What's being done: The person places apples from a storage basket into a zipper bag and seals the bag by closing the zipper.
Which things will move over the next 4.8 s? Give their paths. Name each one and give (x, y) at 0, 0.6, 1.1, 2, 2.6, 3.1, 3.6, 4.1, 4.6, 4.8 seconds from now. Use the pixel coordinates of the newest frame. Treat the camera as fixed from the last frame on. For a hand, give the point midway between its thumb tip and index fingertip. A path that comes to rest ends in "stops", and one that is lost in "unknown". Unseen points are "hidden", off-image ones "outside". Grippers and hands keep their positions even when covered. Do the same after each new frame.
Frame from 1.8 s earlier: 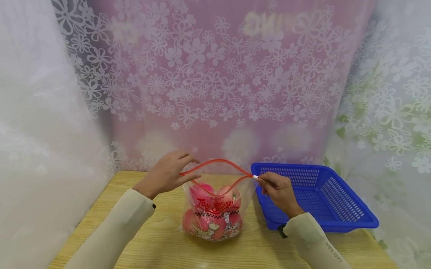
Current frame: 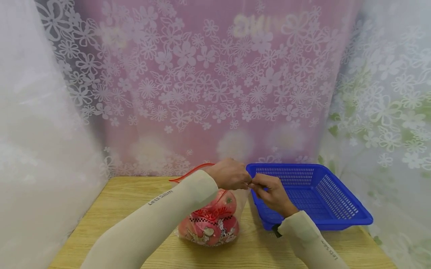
clear zipper bag of apples: (210, 211) (210, 211) (210, 212) (211, 212) (211, 212) (211, 212) (211, 211) (212, 213) (211, 233) (211, 238)
left hand: (251, 188) (234, 184) (217, 185) (187, 184) (178, 185) (174, 185) (177, 184) (180, 181) (178, 193) (177, 198)
right hand: (254, 186) (257, 184) (258, 185) (259, 183) (260, 183) (260, 184) (262, 183) (263, 181) (269, 192) (265, 195)

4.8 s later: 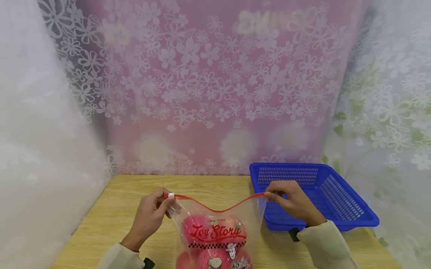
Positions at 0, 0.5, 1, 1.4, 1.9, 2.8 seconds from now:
clear zipper bag of apples: (215, 239) (210, 223) (209, 213) (208, 209) stops
left hand: (180, 198) (180, 180) (181, 173) (183, 174) (181, 181) (182, 172)
right hand: (269, 196) (254, 179) (248, 170) (243, 169) (240, 171) (236, 170)

